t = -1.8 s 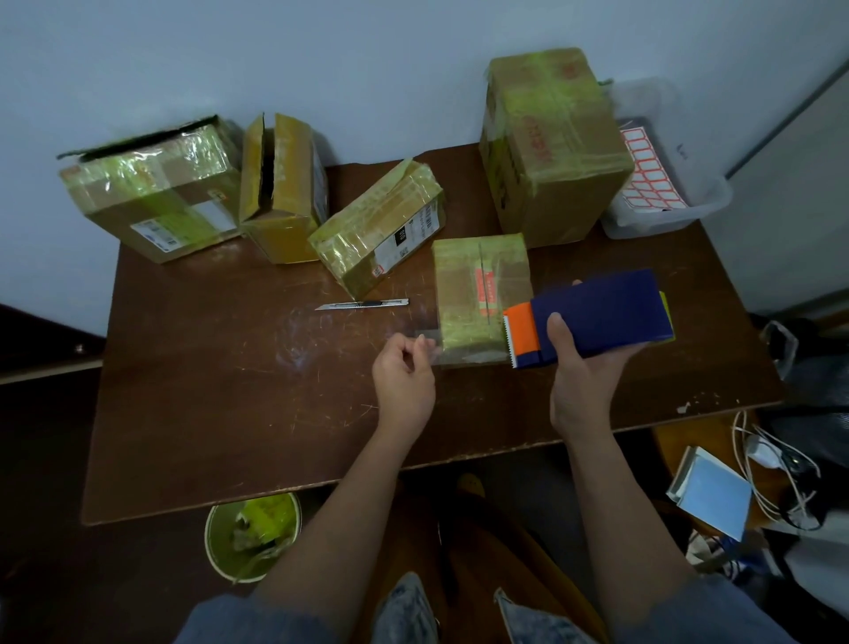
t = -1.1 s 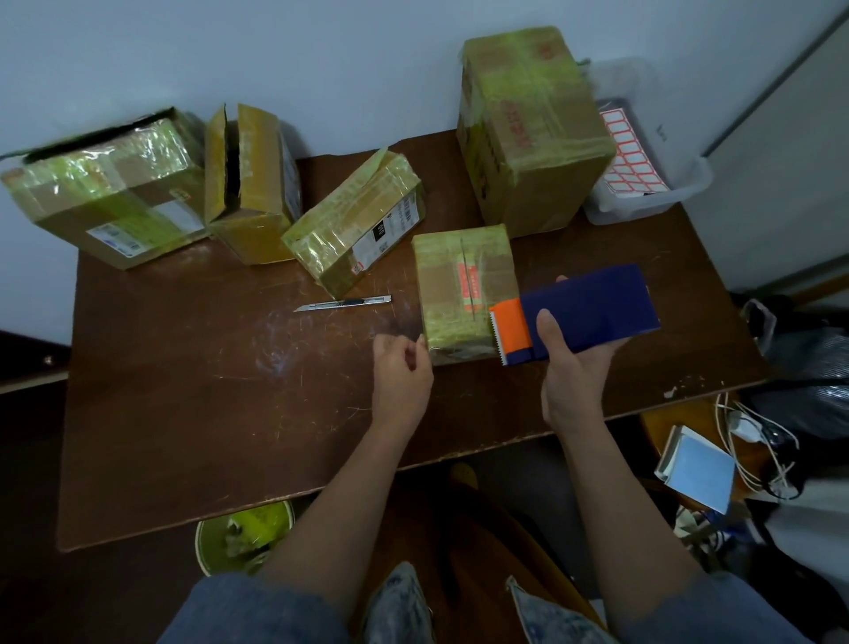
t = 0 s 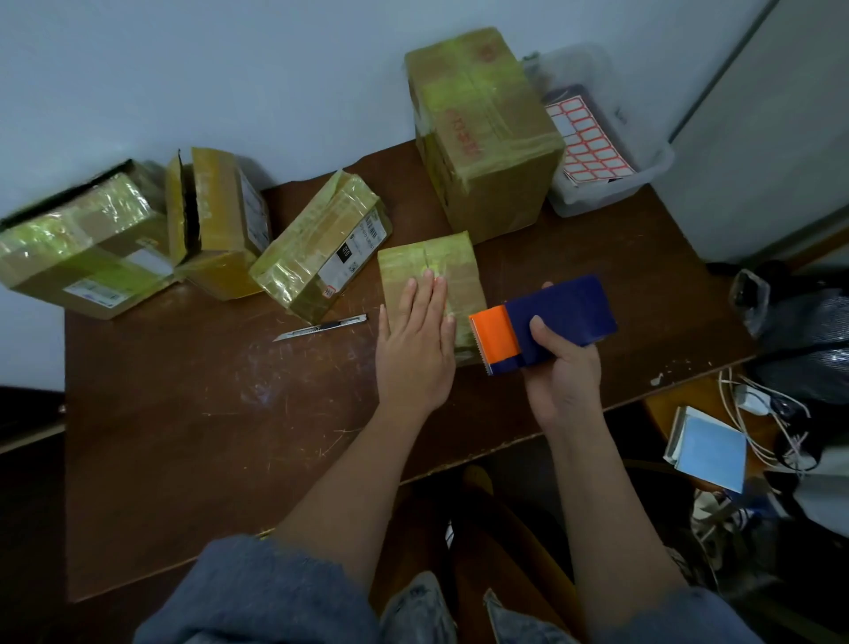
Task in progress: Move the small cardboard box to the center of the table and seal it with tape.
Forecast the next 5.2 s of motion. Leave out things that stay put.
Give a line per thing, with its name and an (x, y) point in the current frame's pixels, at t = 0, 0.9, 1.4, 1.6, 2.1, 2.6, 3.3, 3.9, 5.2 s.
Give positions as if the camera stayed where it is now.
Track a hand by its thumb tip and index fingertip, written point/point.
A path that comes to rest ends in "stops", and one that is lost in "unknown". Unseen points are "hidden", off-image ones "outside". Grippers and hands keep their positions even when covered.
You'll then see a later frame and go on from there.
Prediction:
blue and orange tape dispenser: (547, 323) (626, 303) (601, 298) (628, 281) (571, 320) (572, 327) stops
left hand: (444, 313)/(436, 276) (462, 315)/(437, 276) (477, 323)/(437, 276) (474, 324)/(435, 277) (473, 322)/(435, 277) (422, 304)/(412, 271) (411, 341)/(405, 302) (416, 348)/(413, 317) (393, 379)/(410, 308)
right hand: (525, 322)/(556, 294) (599, 303)/(645, 283) (559, 300)/(633, 278) (583, 319)/(638, 269) (554, 347)/(549, 309) (524, 331)/(510, 344) (500, 329)/(493, 336) (496, 325)/(490, 306) (498, 361)/(474, 303)

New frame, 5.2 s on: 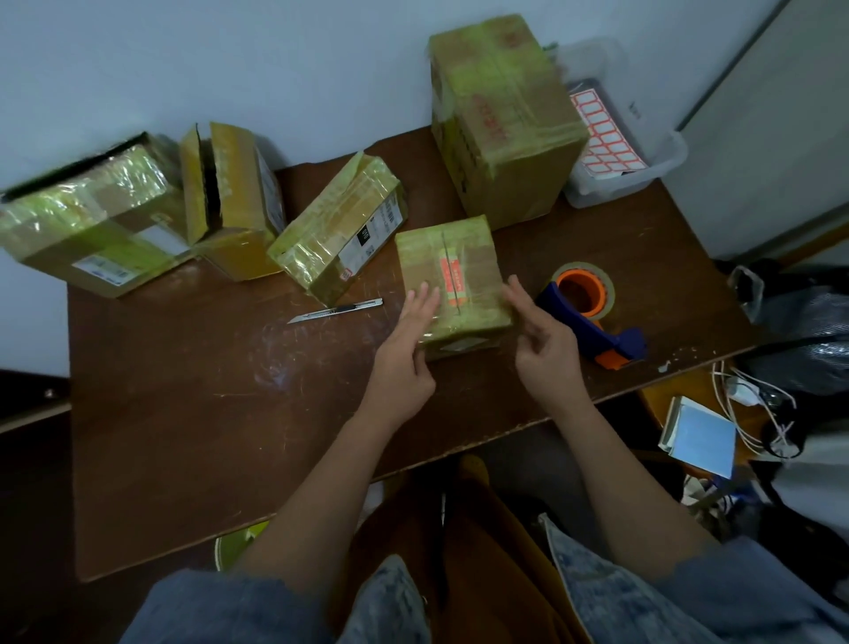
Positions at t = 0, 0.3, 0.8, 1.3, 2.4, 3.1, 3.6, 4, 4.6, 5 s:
small cardboard box with red sticker: (454, 285) (454, 284) (455, 281) (455, 279) (457, 282) (451, 288) (453, 285) (453, 288) (460, 309) (457, 310)
left hand: (416, 361)/(437, 290) (429, 309)/(387, 283) (416, 304)/(404, 283) (410, 277)/(395, 256) (462, 334)/(432, 272) (420, 349)/(419, 284) (423, 290)/(418, 277) (416, 294)/(403, 270) (408, 317)/(416, 289) (419, 341)/(403, 301)
right hand: (519, 344)/(499, 287) (534, 303)/(543, 272) (500, 302)/(502, 269) (506, 266)/(506, 243) (486, 281)/(499, 267) (473, 338)/(497, 269) (489, 277)/(498, 269) (496, 281)/(496, 264) (501, 300)/(509, 282) (473, 331)/(505, 297)

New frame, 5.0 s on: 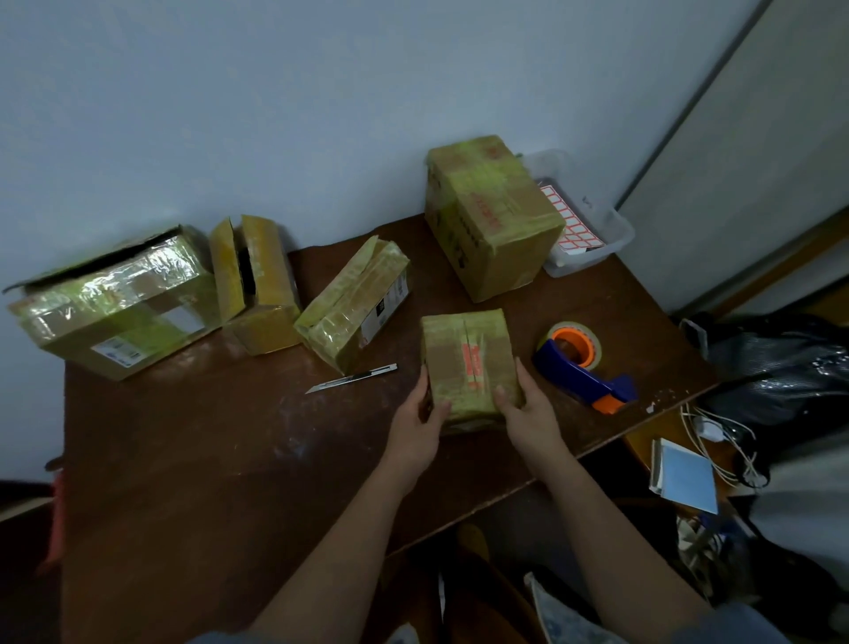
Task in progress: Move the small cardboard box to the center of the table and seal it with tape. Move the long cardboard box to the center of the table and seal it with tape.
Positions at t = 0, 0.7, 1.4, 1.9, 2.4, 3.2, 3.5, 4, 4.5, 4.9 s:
small cardboard box with red sticker: (470, 369) (522, 217) (492, 124) (491, 117) (492, 124) stops
long cardboard box: (354, 304) (354, 304) (354, 304) (354, 304) (362, 293) (379, 308) (421, 340) (443, 394) (449, 403) (455, 400)
left hand: (448, 398)/(427, 363) (476, 247)/(479, 242) (474, 109)/(500, 109) (422, 161)/(432, 163) (343, 298)/(351, 319) (320, 320)/(316, 313) (355, 327)/(357, 339) (388, 395)/(384, 413) (428, 407)/(404, 386) (426, 405)/(413, 365)
right hand: (495, 385)/(516, 354) (592, 198)/(591, 188) (527, 132)/(528, 97) (544, 130)/(549, 87) (415, 278)/(401, 257) (420, 268)/(432, 261) (467, 313)/(489, 324) (494, 363)/(513, 367) (496, 379)/(505, 376) (498, 385)/(519, 384)

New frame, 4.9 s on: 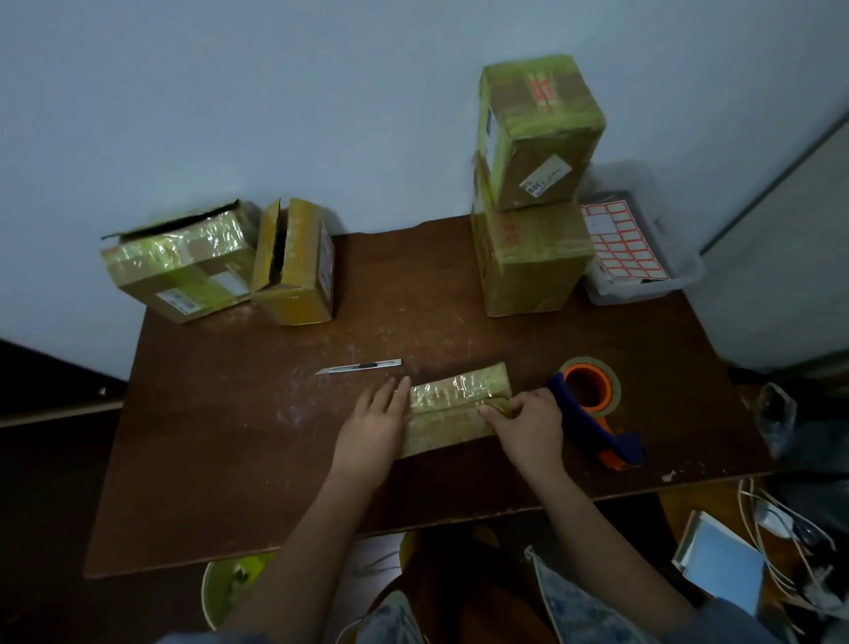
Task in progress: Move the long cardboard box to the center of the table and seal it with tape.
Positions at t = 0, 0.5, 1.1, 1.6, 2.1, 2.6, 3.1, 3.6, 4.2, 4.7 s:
blue and orange tape dispenser: (593, 409) (593, 409) (593, 409) (583, 396) (581, 399) (539, 381) (543, 389) (526, 390) (520, 391) (503, 373)
left hand: (405, 410)/(402, 368) (423, 413)/(401, 379) (440, 424)/(400, 361) (459, 421)/(468, 381) (439, 436)/(462, 424) (469, 412)/(484, 404) (481, 406)/(497, 405) (457, 431)/(450, 419) (400, 433)/(416, 423) (350, 412)/(349, 415)
right hand: (482, 408)/(501, 413) (468, 390)/(482, 344) (463, 396)/(493, 351) (565, 422)/(581, 389) (550, 394)/(569, 410) (546, 350)/(548, 361) (554, 362)/(562, 379) (524, 362)/(538, 375) (520, 365)/(542, 373) (466, 379)/(524, 348)

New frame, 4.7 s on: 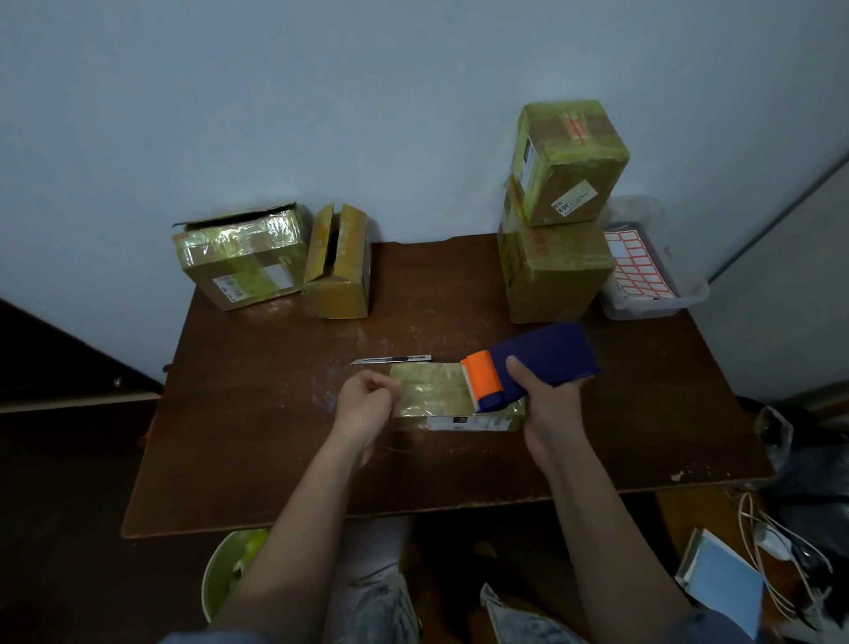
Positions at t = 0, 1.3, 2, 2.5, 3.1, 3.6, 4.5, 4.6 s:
blue and orange tape dispenser: (533, 364) (485, 364) (480, 369) (481, 370) (484, 367) (532, 368) (567, 378) (568, 377)
left hand: (396, 388)/(397, 389) (371, 371)/(371, 378) (382, 380)/(387, 384) (390, 389)/(391, 360) (416, 425)/(404, 360) (414, 421)/(403, 359) (402, 387)/(407, 360) (401, 391)/(408, 358)
right hand: (505, 361)/(555, 341) (459, 371)/(511, 352) (452, 381)/(494, 362) (450, 381)/(488, 364) (453, 366)/(489, 357) (512, 356)/(552, 356) (546, 368)/(583, 364) (546, 368)/(579, 364)

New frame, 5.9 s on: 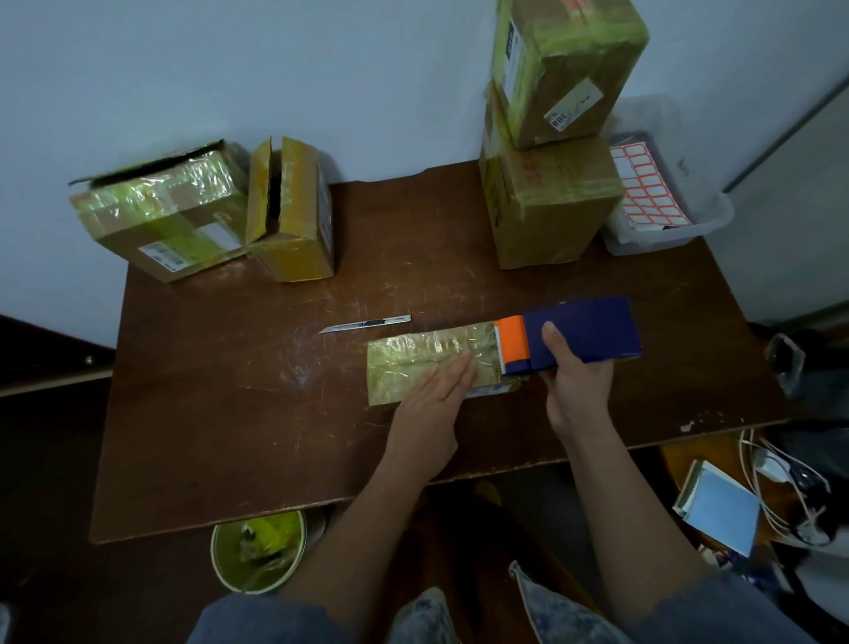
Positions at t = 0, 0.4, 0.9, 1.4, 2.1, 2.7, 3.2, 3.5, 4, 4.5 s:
blue and orange tape dispenser: (569, 335) (569, 335) (558, 306) (582, 305) (605, 269) (611, 313) (605, 323) (606, 325) stops
long cardboard box: (446, 363) (446, 364) (446, 364) (460, 364) (482, 363) stops
left hand: (441, 417)/(475, 355) (466, 394)/(472, 338) (474, 389)/(456, 320) (466, 383)/(425, 318) (449, 378)/(424, 327) (449, 382)/(425, 326) (446, 384)/(425, 326) (445, 379)/(412, 320) (440, 413)/(430, 361) (454, 404)/(477, 340)
right hand: (544, 327)/(578, 315) (543, 327)/(579, 311) (523, 303)/(561, 274) (557, 297)/(599, 272) (566, 273)/(619, 231) (588, 304)/(623, 277) (585, 317)/(614, 298) (583, 321)/(613, 302) (592, 318)/(612, 302) (584, 322)/(607, 307)

